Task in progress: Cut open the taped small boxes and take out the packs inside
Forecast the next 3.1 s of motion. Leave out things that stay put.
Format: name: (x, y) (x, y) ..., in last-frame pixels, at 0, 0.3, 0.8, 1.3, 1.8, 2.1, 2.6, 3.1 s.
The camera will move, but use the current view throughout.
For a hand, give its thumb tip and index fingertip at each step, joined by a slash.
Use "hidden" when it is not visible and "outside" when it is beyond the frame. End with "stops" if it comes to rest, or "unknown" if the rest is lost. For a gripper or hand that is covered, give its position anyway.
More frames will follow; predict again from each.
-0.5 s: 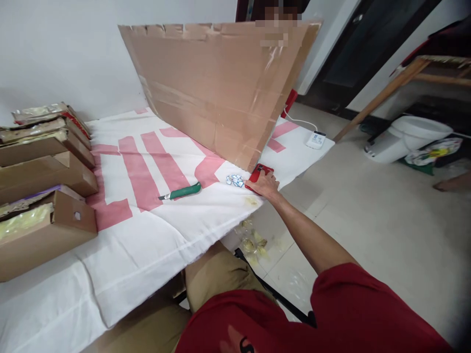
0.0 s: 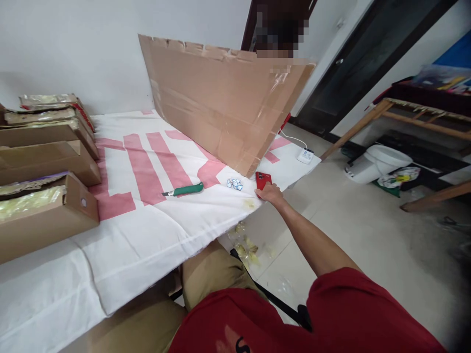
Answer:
smartphone in red case: (263, 181) (273, 186) (215, 260) (196, 266) (203, 273) (198, 270) (221, 247) (280, 205)
right hand: (254, 189)/(262, 185) (271, 188)/(271, 190) (232, 244)/(212, 262) (220, 256)/(206, 239) (226, 257)/(213, 243) (220, 244)/(204, 261) (235, 233)/(216, 261) (286, 204)/(274, 211)

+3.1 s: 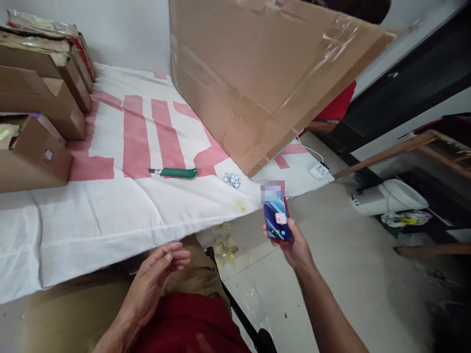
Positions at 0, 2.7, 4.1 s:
small cardboard box with slit yellow tape: (31, 155) outside outside
smartphone in red case: (277, 216) hidden (258, 183)
left hand: (174, 250)/(180, 245) (8, 177)/outside outside
right hand: (284, 215)/(267, 219) (58, 174)/(55, 163) (103, 227)/(110, 205)

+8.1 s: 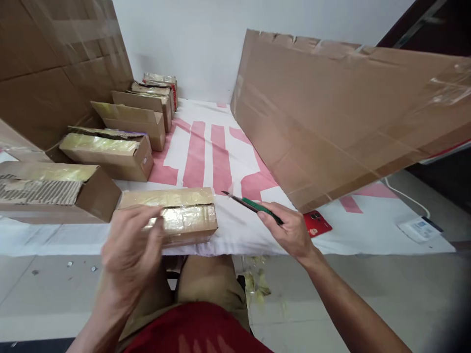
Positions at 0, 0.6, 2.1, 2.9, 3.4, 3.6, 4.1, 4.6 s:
green utility knife: (256, 207) (246, 228) (237, 197) stops
left hand: (158, 220)/(159, 207) (207, 216)/(213, 223) (156, 262)/(162, 259) (162, 219)/(168, 218) (151, 224)/(155, 222) (151, 244)/(156, 241) (233, 298)/(235, 303) (237, 294)/(239, 297)
right hand: (259, 212)/(254, 210) (258, 234)/(248, 235) (223, 244)/(213, 231) (194, 202)/(193, 206) (200, 191)/(203, 196) (232, 224)/(233, 223) (276, 275)/(280, 291) (283, 286)/(279, 289)

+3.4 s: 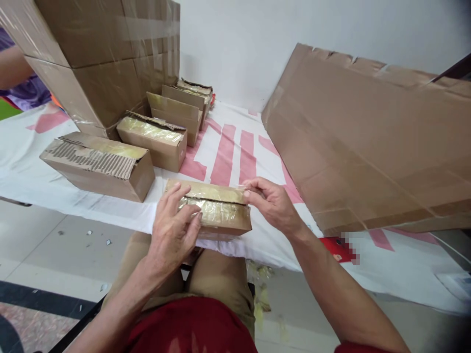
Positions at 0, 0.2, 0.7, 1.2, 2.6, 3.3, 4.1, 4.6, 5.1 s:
small cardboard box with yellow tape: (210, 208) (203, 211) (203, 211) (203, 211) (207, 207) (208, 220) (215, 206) stops
small cardboard box with torn corrugated top: (98, 166) (98, 166) (98, 166) (98, 166) (98, 166) (98, 166) (98, 166) (84, 162) (62, 162)
left hand: (195, 213)/(199, 212) (199, 231)/(205, 230) (252, 303)/(253, 308) (254, 300)/(254, 304) (170, 216)/(163, 202) (172, 227)/(166, 230) (149, 212)/(154, 203) (113, 172)/(120, 159) (161, 220)/(170, 187)
right hand: (246, 193)/(246, 197) (270, 230)/(270, 230) (293, 292)/(293, 309) (293, 306)/(287, 308) (243, 214)/(244, 206) (264, 223)/(254, 219) (235, 167)/(237, 161) (230, 180)/(226, 183) (242, 178)/(243, 177)

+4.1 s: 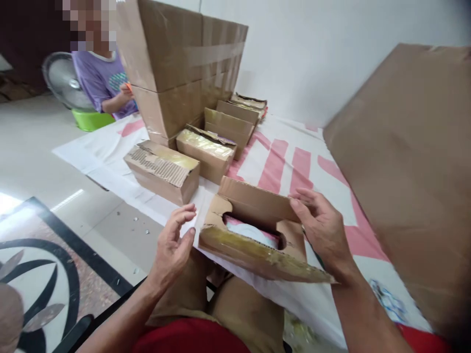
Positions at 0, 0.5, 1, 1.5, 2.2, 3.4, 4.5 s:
small cardboard box with yellow tape: (256, 235) (254, 234) (254, 234) (250, 247) (249, 253) (283, 186) (259, 234)
small cardboard box with torn corrugated top: (162, 172) (146, 166) (131, 164) stops
pink and teal wet wipes pack: (252, 233) (248, 235) (248, 235) (238, 239) (245, 226) (381, 282) (272, 164)
left hand: (190, 226)/(196, 219) (165, 179)/(172, 168) (201, 240)/(216, 209) (207, 250)/(212, 249) (207, 241)/(211, 241) (256, 199)/(234, 177) (210, 177)/(205, 139)
right hand: (289, 198)/(291, 189) (281, 212)/(272, 211) (297, 212)/(296, 209) (245, 252)/(230, 220) (248, 241)/(240, 206) (417, 306)/(402, 245) (263, 221)/(387, 142)

